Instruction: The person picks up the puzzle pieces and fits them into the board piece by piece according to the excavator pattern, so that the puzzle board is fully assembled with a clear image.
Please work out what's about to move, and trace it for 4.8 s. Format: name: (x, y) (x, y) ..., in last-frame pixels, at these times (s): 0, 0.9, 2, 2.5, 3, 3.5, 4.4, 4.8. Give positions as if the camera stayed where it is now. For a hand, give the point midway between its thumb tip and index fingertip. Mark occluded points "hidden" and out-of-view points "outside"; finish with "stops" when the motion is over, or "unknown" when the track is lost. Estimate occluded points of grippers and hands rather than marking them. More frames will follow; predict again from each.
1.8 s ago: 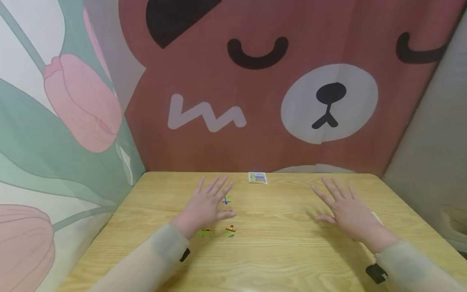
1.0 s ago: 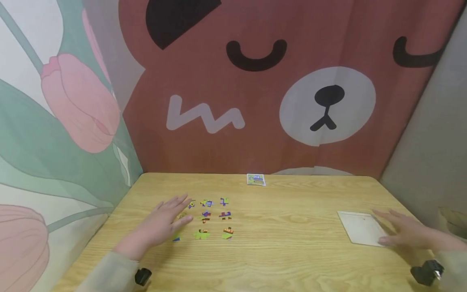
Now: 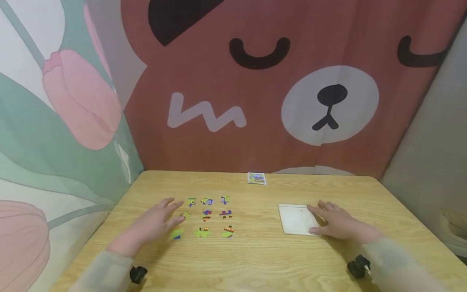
white square puzzle board: (299, 220) (271, 219) stops
green and blue corner puzzle piece: (178, 234) (178, 234) (259, 220) (263, 223) stops
left hand: (185, 210) (181, 233) (260, 214) (264, 218) (264, 222) (261, 221) (207, 229) (204, 233)
right hand: (312, 219) (284, 218) stops

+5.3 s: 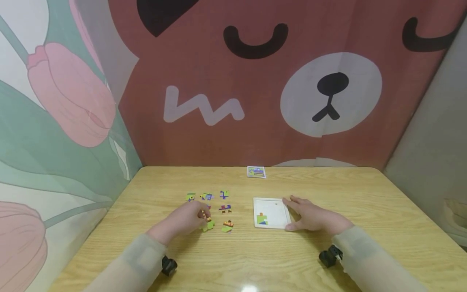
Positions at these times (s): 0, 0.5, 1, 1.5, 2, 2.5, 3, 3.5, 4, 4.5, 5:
green edge puzzle piece with track tip: (209, 225) (250, 214) (273, 220) stops
green corner puzzle piece with orange track: (228, 226) (228, 226) (228, 226) (228, 226) (228, 226) (228, 226) (228, 226) (229, 226) (235, 227) (256, 218) (277, 216)
left hand: (211, 222) (254, 211) (277, 216) (276, 217) (274, 219) (269, 220) (242, 217) (232, 227) (239, 222) (256, 211) (279, 210)

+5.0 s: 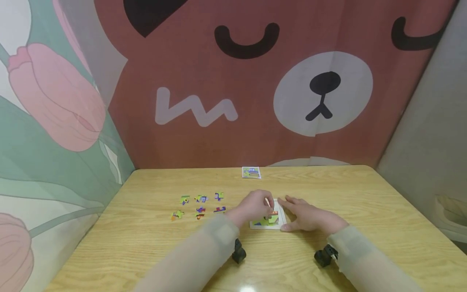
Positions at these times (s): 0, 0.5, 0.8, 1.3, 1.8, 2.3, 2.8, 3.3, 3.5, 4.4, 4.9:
green puzzle piece with orange patch: (177, 214) (177, 214) (177, 214) (177, 214) (177, 214) (177, 214) (177, 214) (180, 216) (185, 215) (258, 209) (258, 211)
left hand: (274, 211) (280, 214) (281, 216) (281, 217) (275, 214) (211, 205) (180, 213) (179, 218) (183, 214) (255, 205) (258, 207)

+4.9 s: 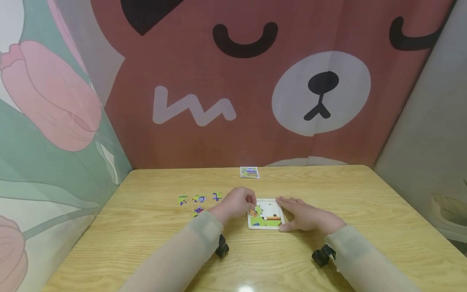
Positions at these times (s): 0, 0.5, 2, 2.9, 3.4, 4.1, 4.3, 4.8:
purple and red centre puzzle piece: (198, 211) (198, 211) (198, 211) (200, 212) (223, 206) (265, 209) stops
left hand: (256, 208) (256, 210) (208, 204) (200, 209) (225, 202) (266, 205) (267, 205) (269, 210)

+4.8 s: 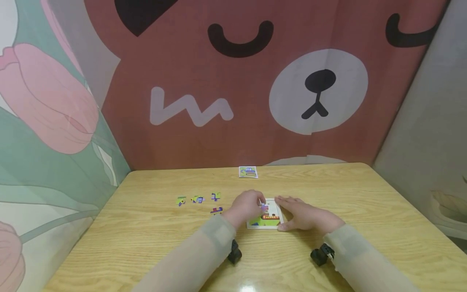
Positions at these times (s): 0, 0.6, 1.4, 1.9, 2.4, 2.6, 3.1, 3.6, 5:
red and blue edge puzzle piece: (216, 210) (216, 210) (216, 210) (217, 211) (220, 210) (224, 207) (257, 202) (273, 209) (274, 210)
left hand: (268, 210) (266, 213) (234, 199) (217, 212) (217, 209) (223, 205) (256, 201) (272, 208) (273, 213)

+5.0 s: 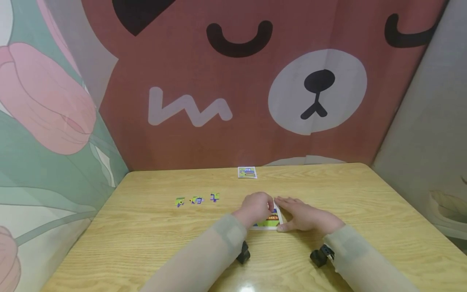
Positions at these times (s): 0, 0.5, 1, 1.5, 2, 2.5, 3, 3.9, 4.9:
green and yellow excavator-arm puzzle piece: (180, 201) (180, 201) (180, 201) (180, 201) (181, 201) (216, 194) (249, 201) (252, 206) (252, 207)
left hand: (272, 214) (242, 204) (183, 197) (179, 203) (179, 199) (215, 189) (246, 196) (252, 204) (225, 193)

